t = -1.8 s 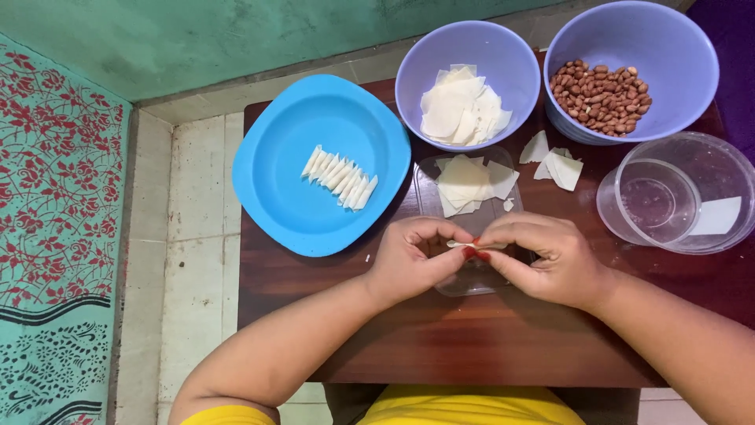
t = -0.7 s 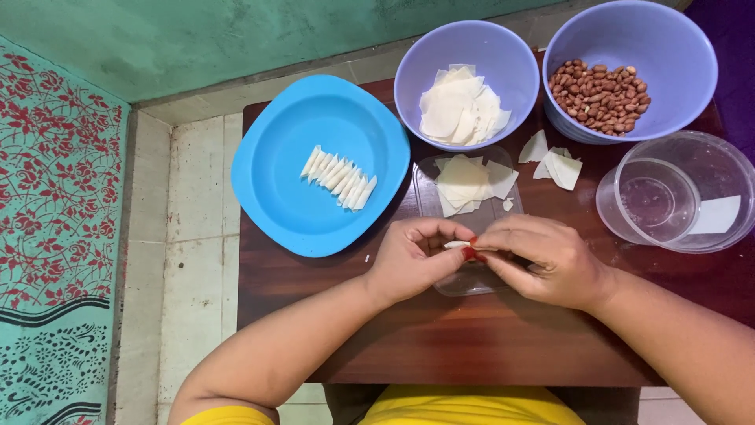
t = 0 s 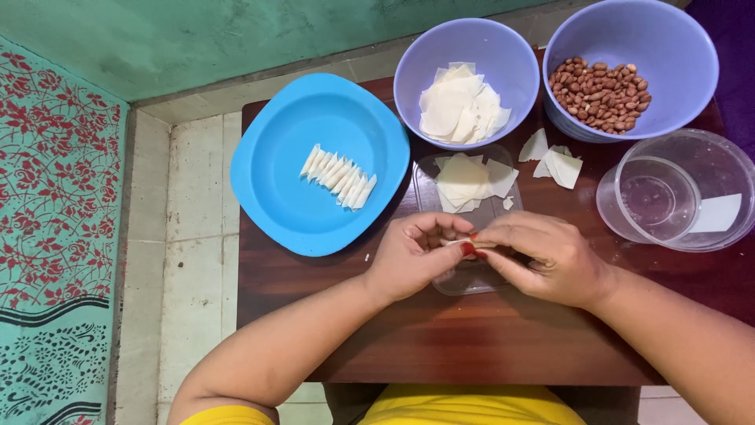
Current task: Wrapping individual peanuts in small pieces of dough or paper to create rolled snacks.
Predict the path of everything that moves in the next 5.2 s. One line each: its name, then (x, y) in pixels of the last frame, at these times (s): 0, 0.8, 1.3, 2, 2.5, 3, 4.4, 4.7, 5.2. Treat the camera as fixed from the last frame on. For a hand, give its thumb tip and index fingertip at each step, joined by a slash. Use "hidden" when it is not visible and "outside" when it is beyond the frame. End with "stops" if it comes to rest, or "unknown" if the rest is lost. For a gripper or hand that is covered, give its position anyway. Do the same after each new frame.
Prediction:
rolled white dough wrapper: (470, 242) (472, 244) (471, 241) (478, 243) (473, 241) (478, 245) (308, 149) (308, 148) (316, 148)
left hand: (466, 252)/(468, 229) (467, 250)/(467, 214) (467, 248)/(468, 218) (474, 258)/(476, 243) (470, 250)/(470, 236) (476, 253)/(473, 248) (297, 157)/(302, 150) (294, 153)/(302, 147) (303, 153)/(310, 149)
right hand: (483, 247)/(476, 243) (485, 247)/(479, 243) (486, 245)/(479, 239) (487, 244)/(483, 243) (488, 242)/(482, 238) (486, 242)/(484, 244) (479, 233)/(472, 222) (478, 235)/(471, 226) (477, 237)/(469, 232)

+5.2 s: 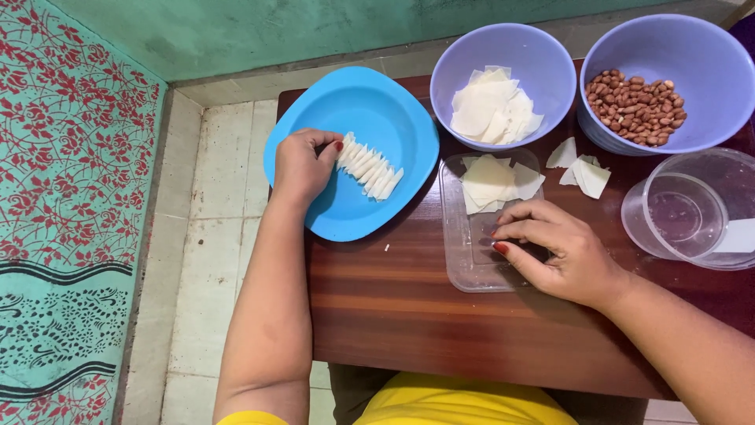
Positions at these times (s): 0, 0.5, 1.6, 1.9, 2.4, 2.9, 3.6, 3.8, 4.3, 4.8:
left hand: (333, 145)/(340, 142) (336, 142)/(344, 138) (384, 194)/(397, 172) (382, 195)/(397, 174) (327, 132)/(348, 116) (331, 132)/(345, 114) (362, 149)/(359, 123) (404, 171)/(407, 145) (489, 206)/(488, 193) (489, 191)/(489, 190)
right hand: (502, 241)/(494, 236) (500, 239)/(494, 236) (502, 240)/(494, 235) (502, 240)/(494, 235) (501, 240)/(495, 235) (503, 240)/(494, 235) (543, 202)/(534, 190) (526, 198)/(522, 184) (513, 209)/(516, 171) (511, 210)/(513, 177)

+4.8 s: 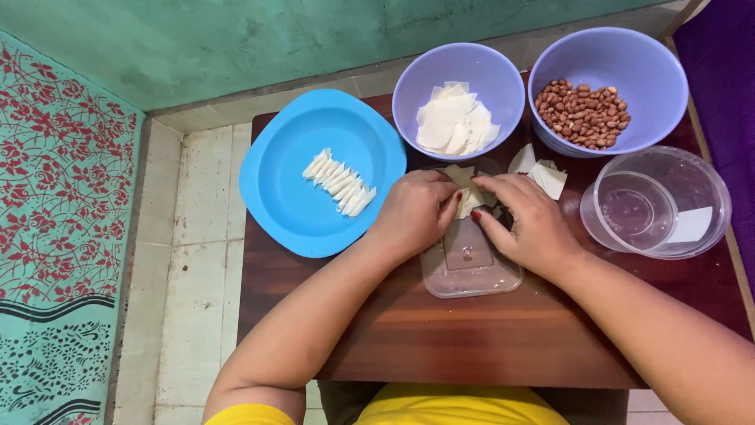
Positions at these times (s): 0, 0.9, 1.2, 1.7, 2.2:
flat square dough sheet: (468, 201) (471, 237) (471, 244) (472, 236) (473, 225)
left hand: (456, 195)/(457, 194) (458, 227)/(466, 234) (456, 230)/(458, 233) (460, 257)/(450, 255) (477, 256)/(472, 239)
right hand: (478, 212)/(477, 181) (493, 198)/(480, 173) (493, 199)/(480, 180) (518, 199)/(509, 187) (614, 91)/(607, 76)

